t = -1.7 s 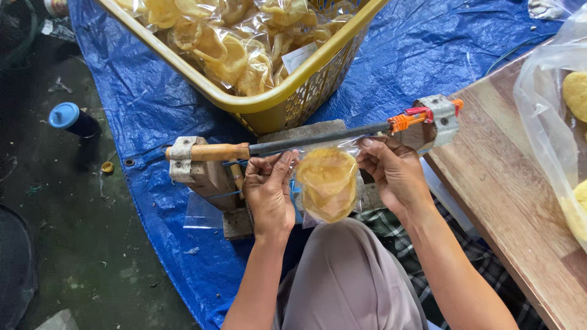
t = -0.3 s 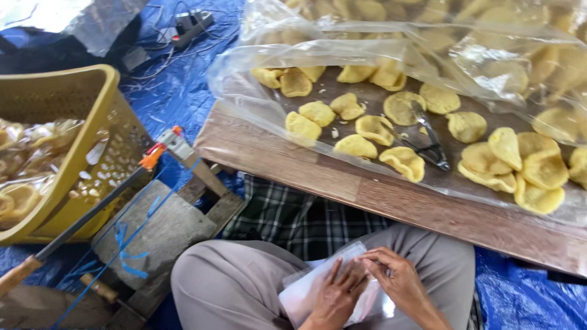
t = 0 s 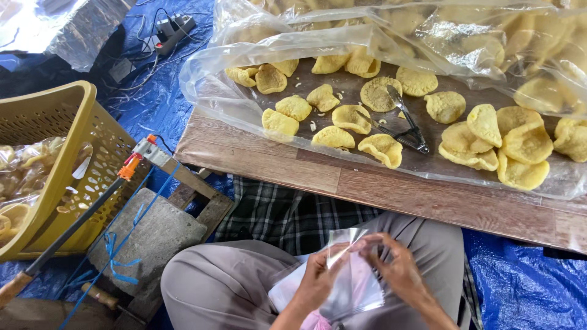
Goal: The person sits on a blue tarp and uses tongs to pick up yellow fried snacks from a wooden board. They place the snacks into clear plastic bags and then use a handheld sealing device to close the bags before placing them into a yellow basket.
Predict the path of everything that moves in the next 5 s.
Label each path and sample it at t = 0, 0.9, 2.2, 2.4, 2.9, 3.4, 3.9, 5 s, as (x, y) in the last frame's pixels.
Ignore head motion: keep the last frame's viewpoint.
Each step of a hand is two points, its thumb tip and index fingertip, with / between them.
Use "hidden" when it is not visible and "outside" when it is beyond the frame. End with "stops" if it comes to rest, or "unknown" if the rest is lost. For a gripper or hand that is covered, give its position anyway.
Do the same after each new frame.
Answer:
metal tongs with black grip: (401, 126) (401, 126) (412, 112) (403, 105) (393, 107) (357, 187) (323, 112) (336, 112)
clear plastic snack bag: (350, 266) (354, 257) (282, 204) (284, 206) (297, 199) (320, 221) (281, 214) (273, 202)
round yellow fried snack: (380, 93) (380, 93) (380, 93) (380, 93) (347, 103) (326, 208) (285, 203) (280, 192)
yellow fried snack: (280, 125) (280, 125) (280, 125) (280, 125) (280, 125) (280, 125) (280, 125) (293, 137)
left hand: (345, 255)/(356, 246) (358, 220)/(351, 216) (266, 202)/(275, 199) (268, 201)/(280, 201) (274, 194)/(282, 192) (309, 221)/(321, 217) (271, 204)/(277, 192) (270, 205)/(256, 179)
right hand: (364, 256)/(362, 241) (367, 247)/(366, 231) (408, 132)/(417, 101) (409, 119)/(408, 98) (404, 125)/(406, 118) (370, 196)/(364, 179) (328, 131)/(324, 104) (345, 124)/(335, 108)

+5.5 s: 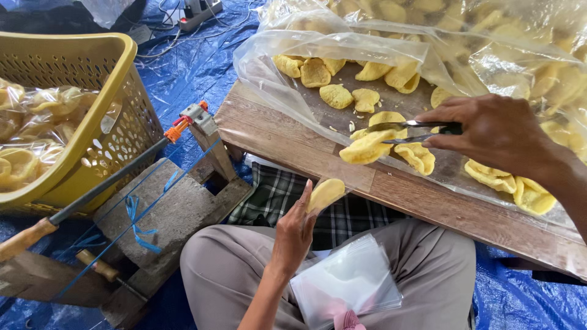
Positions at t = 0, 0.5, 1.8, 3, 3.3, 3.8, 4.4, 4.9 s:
metal tongs with black grip: (417, 131) (410, 178) (420, 242) (503, 144) (455, 172) (424, 212) (453, 152) (420, 143)
clear plastic snack bag: (323, 204) (342, 219) (380, 285) (362, 231) (363, 214) (369, 241) (350, 231) (307, 218)
round yellow fried snack: (326, 194) (340, 217) (375, 305) (362, 256) (359, 259) (354, 264) (352, 260) (314, 238)
yellow fried snack: (370, 147) (369, 197) (394, 274) (371, 218) (377, 208) (367, 221) (355, 236) hidden
yellow fried snack: (470, 126) (470, 126) (470, 126) (443, 127) (397, 170) (375, 229) (349, 216) (299, 208)
left hand: (317, 212)/(307, 180) (339, 226)/(330, 189) (371, 268)/(373, 238) (369, 249)/(357, 221) (375, 235)/(354, 192) (366, 250)/(360, 230) (324, 207)/(343, 201) (269, 195)/(277, 192)
right hand: (424, 148)/(424, 127) (421, 189)/(407, 163) (433, 252)/(417, 224) (514, 166)/(512, 153) (484, 191)/(470, 179) (431, 223)/(418, 214) (437, 161)/(463, 137) (330, 183)/(327, 188)

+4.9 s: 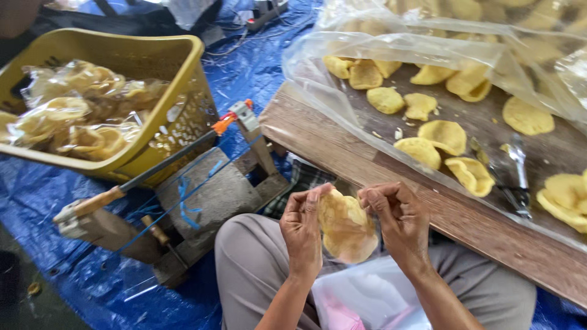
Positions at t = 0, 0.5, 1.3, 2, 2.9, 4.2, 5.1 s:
metal tongs with black grip: (509, 176) (509, 176) (509, 176) (509, 176) (509, 176) (509, 176) (523, 171)
clear plastic snack bag: (347, 223) (299, 207) (218, 186) (211, 179) outside hidden hidden
clear plastic snack bag: hidden hidden hidden hidden hidden (427, 264) (389, 211)
round yellow fried snack: (351, 244) (304, 231) (230, 207) (221, 196) hidden hidden hidden
yellow fried snack: (341, 211) (292, 198) (207, 177) (202, 171) hidden hidden hidden
left hand: (312, 194)/(320, 192) (255, 177)/(259, 169) (173, 177)/(163, 186) (171, 173)/(161, 183) (337, 217)/(338, 214) (410, 250)/(431, 254) (368, 216)/(368, 203)
right hand: (375, 192)/(372, 196) (328, 160)/(328, 156) (228, 145)/(233, 149) (227, 139)/(227, 138) (168, 83)/(160, 58) (450, 272)/(455, 251) (501, 181)/(550, 148)

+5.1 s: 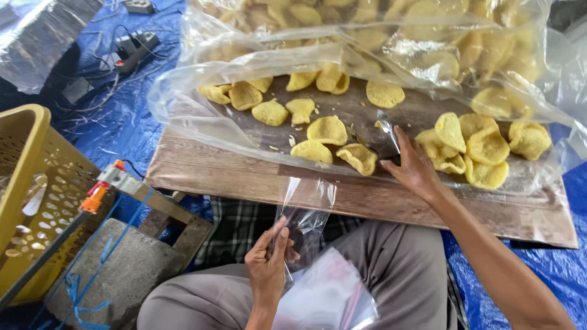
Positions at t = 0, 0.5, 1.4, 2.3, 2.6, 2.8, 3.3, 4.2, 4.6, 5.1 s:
metal tongs with black grip: (390, 142) (359, 137) (344, 233) (357, 77) (395, 111) (406, 106) (392, 118) (364, 174) (345, 193) (337, 121)
clear plastic snack bag: (303, 220) (292, 225) (324, 251) (287, 235) (300, 224) (304, 222) (290, 223) (298, 238) (307, 236) (303, 249)
yellow fried snack: (327, 130) (327, 130) (323, 245) (289, 234) (302, 222) (307, 215) (288, 223) (305, 234) (306, 250) (310, 272)
yellow fried snack: (330, 79) (330, 79) (330, 79) (325, 68) (338, 128) (338, 128) (338, 128) (319, 203) (306, 229) (299, 247)
curled yellow fried snack: (302, 80) (302, 80) (302, 80) (300, 75) (307, 93) stops
left hand: (286, 234)/(283, 219) (275, 238)/(283, 227) (296, 262)/(317, 250) (277, 250)/(289, 239) (285, 230)/(301, 223) (291, 223)/(306, 218) (273, 229)/(287, 230) (295, 238)/(296, 206) (305, 250)/(301, 209) (283, 239)/(294, 217)
right hand: (378, 156)/(397, 119) (382, 146)/(376, 127) (408, 221)/(361, 216) (365, 91)/(367, 73) (400, 124)/(403, 99) (417, 126)/(420, 106) (412, 130)/(406, 109) (390, 169)/(388, 163) (369, 191)/(359, 179) (347, 140)/(348, 115)

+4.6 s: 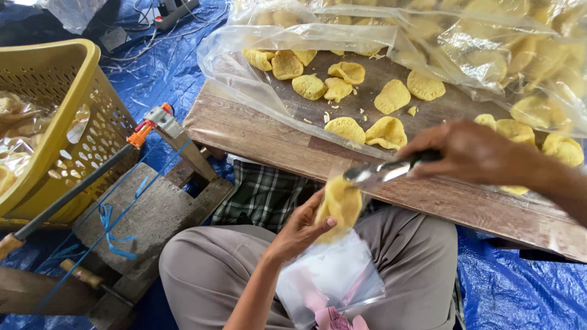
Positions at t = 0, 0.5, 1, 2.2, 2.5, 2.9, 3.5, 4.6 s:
metal tongs with black grip: (387, 171) (384, 104) (383, 92) (423, 175) (423, 175) (412, 197) (421, 142) (421, 142)
clear plastic snack bag: (338, 209) (329, 222) (307, 227) (344, 241) (349, 237) (352, 243) (342, 224) (308, 226)
yellow fried snack: (330, 225) (328, 246) (314, 255) (326, 259) (331, 262) (343, 267) (344, 252) (316, 249)
yellow fried snack: (343, 199) (329, 217) (301, 218) (346, 242) (348, 247) (354, 253) (346, 234) hidden
small yellow fried snack: (338, 89) (338, 89) (347, 87) (364, 215) (360, 216) (359, 229) (339, 203) (301, 209)
left hand: (336, 220)/(334, 183) (313, 209)/(323, 191) (306, 226)/(302, 193) (342, 238)/(352, 207) (340, 232)/(350, 207) (345, 223)/(352, 199) (335, 206)/(321, 176) (275, 195)/(283, 184)
right hand: (410, 174)/(400, 162) (389, 125)/(394, 101) (394, 108)/(399, 96) (444, 184)/(435, 171) (444, 183)/(438, 171) (435, 200)/(425, 190) (394, 167)/(399, 148) (325, 185)/(324, 193)

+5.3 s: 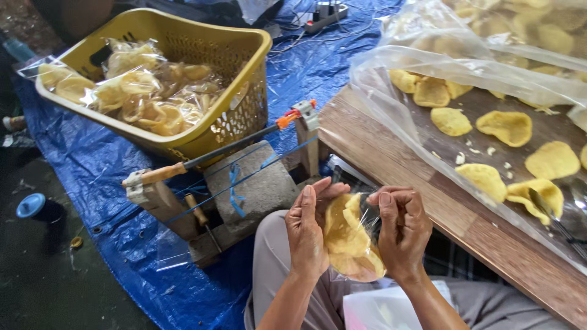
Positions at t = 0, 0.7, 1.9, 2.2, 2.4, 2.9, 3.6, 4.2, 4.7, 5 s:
clear plastic snack bag: (354, 236) (295, 204) (280, 191) (272, 194) (274, 193) (274, 192) (253, 184) (251, 177) (252, 178) (279, 193)
yellow fried snack: (358, 262) (298, 223) (282, 208) (274, 211) (277, 212) (277, 208) (257, 200) (256, 192) (257, 194) hidden
small yellow fried snack: (346, 218) (287, 194) (276, 183) (269, 183) (269, 181) (269, 182) (247, 176) (245, 169) (246, 169) hidden
left hand: (307, 191)/(329, 187) (250, 185)/(258, 175) (241, 173)/(249, 173) (235, 174)/(240, 172) (236, 175)/(235, 171) (238, 190)/(235, 174) (214, 178)/(206, 181) (213, 174)/(202, 185) (214, 174)/(201, 186) (233, 200)/(225, 200)
right hand: (386, 197)/(383, 202) (326, 174)/(317, 172) (312, 171)/(305, 161) (308, 170)/(301, 161) (308, 162)/(299, 157) (305, 168)/(298, 157) (276, 153)/(277, 156) (274, 144)/(273, 143) (272, 143)/(273, 143) (303, 175)/(301, 179)

